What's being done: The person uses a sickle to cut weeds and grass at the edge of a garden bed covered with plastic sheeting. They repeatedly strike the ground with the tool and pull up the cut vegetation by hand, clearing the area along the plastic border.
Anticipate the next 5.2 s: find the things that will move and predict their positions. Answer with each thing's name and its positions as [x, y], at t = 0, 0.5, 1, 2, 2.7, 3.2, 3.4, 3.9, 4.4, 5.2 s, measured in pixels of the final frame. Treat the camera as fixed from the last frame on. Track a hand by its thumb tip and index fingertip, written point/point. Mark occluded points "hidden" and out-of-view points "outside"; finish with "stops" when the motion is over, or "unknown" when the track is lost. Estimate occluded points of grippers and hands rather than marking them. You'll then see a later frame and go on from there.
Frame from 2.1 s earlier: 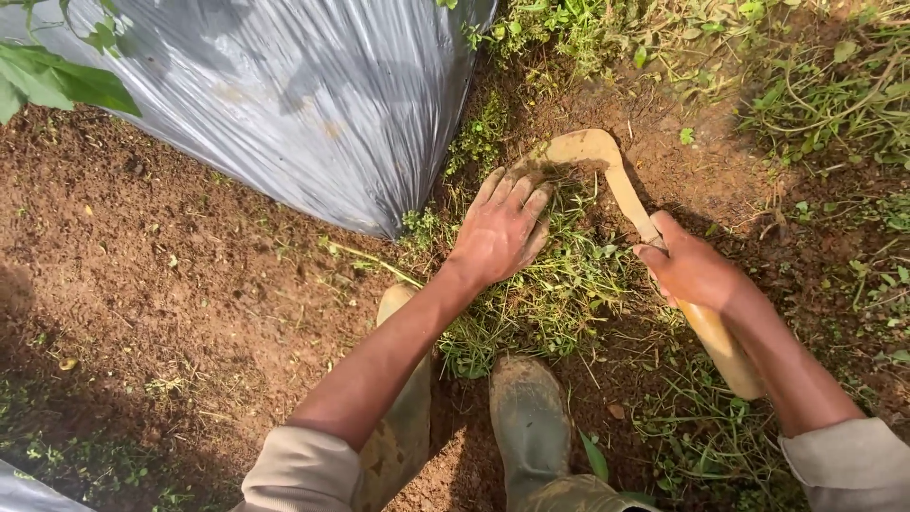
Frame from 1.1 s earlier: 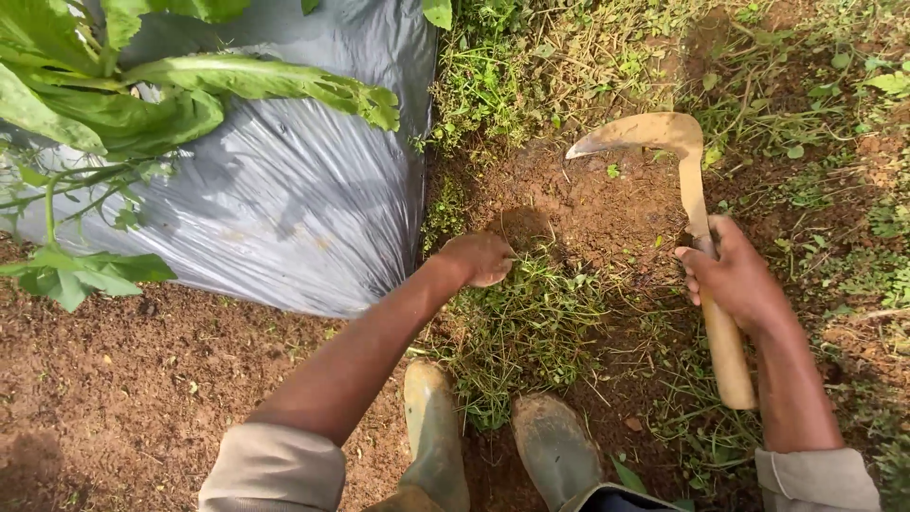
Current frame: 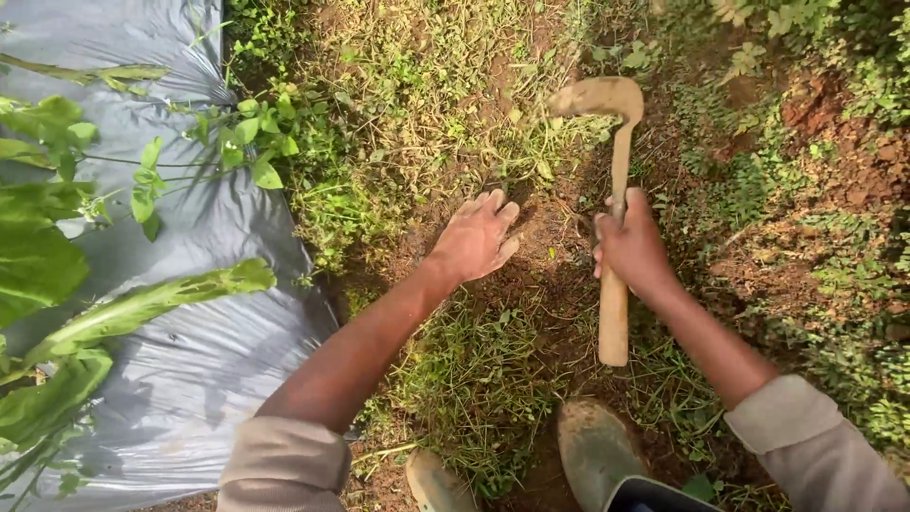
sickle with wooden handle: [620, 174] [669, 158] [653, 165] [664, 186] [626, 226] [638, 229] [636, 197] [603, 193] [609, 196] [620, 192]
left hand: [519, 237]/[515, 208] [583, 164]/[578, 136] [523, 175]/[538, 148] [505, 190]/[513, 176] [505, 182]/[499, 193] [489, 184]/[483, 196] [441, 198]/[435, 210] [510, 204]/[522, 164] [485, 189]/[510, 155] [489, 180]/[499, 162]
right hand: [611, 213]/[615, 197] [649, 212]/[651, 192] [637, 214]/[642, 194] [637, 245]/[642, 224] [612, 273]/[614, 252] [630, 275]/[630, 254] [622, 248]/[622, 222] [596, 238]/[596, 217] [601, 245]/[603, 225] [605, 248]/[604, 231]

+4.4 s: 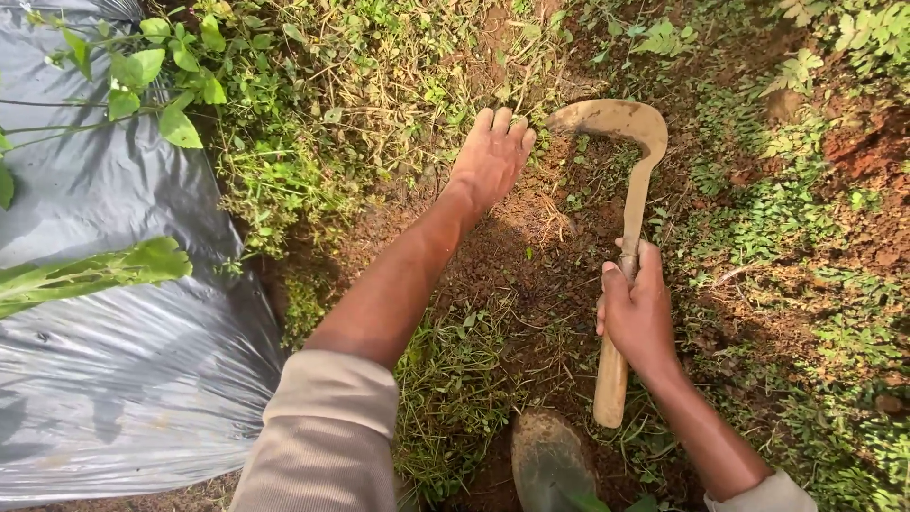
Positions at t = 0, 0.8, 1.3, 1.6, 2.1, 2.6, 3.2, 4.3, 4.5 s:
sickle with wooden handle: [634, 213] [650, 215] [642, 238] [679, 206] [683, 211] [681, 220] [628, 197] [644, 170] [593, 205]
left hand: [489, 175]/[526, 138] [496, 164]/[511, 143] [487, 171]/[508, 149] [500, 184]/[516, 146] [519, 168]/[552, 138] [497, 175]/[548, 144] [505, 157]/[480, 112] [480, 172]/[471, 162] [476, 172]/[465, 168]
right hand: [613, 270]/[619, 244] [619, 276]/[620, 254] [623, 294]/[626, 272] [645, 266]/[655, 241] [656, 269]/[666, 254] [642, 278]/[652, 259] [606, 254]/[609, 223] [603, 225]/[606, 211] [583, 254]/[587, 244]

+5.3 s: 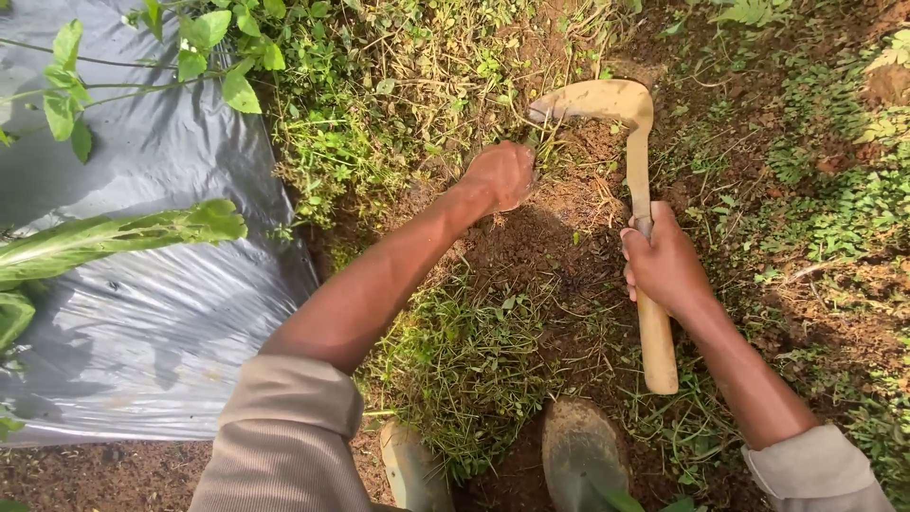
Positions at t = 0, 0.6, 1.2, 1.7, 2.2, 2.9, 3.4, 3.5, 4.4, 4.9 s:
sickle with wooden handle: [638, 185] [660, 168] [609, 213] [622, 257] [730, 206] [728, 250] [725, 219] [710, 269] [803, 240] [815, 232]
left hand: [526, 160]/[523, 163] [516, 178]/[513, 174] [502, 221]/[492, 213] [469, 276]/[496, 230] [553, 171]/[548, 133] [548, 188]/[557, 173] [548, 198]/[557, 184] [537, 208]/[557, 199] [517, 217]/[530, 157] [618, 186]/[632, 140]
right hand: [633, 231]/[635, 226] [635, 215]/[635, 208] [604, 256]/[607, 245] [621, 313]/[624, 297] [686, 262]/[696, 252] [707, 304]/[716, 305] [694, 283]/[703, 277] [697, 320]/[704, 321] [765, 298]/[771, 293] [776, 291]/[784, 287]

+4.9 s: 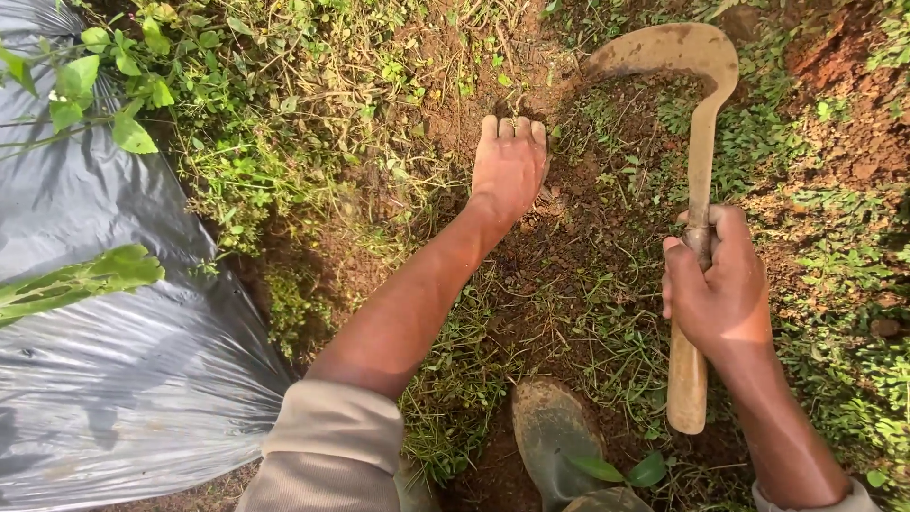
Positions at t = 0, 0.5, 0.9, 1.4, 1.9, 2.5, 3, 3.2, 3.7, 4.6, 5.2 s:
sickle with wooden handle: [700, 178] [708, 190] [704, 211] [630, 212] [508, 243] [538, 185] [526, 275] [537, 233] [532, 227] [525, 249] [509, 232]
left hand: [533, 165]/[538, 120] [527, 150]/[532, 142] [527, 169]/[529, 173] [415, 249]/[396, 241] [388, 283]/[390, 227] [419, 309]/[407, 275] [422, 302]/[420, 251] [421, 321]/[421, 269] [425, 297]/[426, 251] [430, 294]/[427, 238] [433, 307]/[426, 256]
right hand: [678, 239]/[685, 234] [677, 258]/[689, 251] [683, 275]/[694, 270] [620, 260]/[622, 252] [516, 275]/[519, 265] [533, 229]/[534, 221] [541, 321]/[548, 301] [541, 274]/[546, 272] [532, 264]/[542, 269] [533, 290]/[540, 288] [511, 271]/[517, 276]

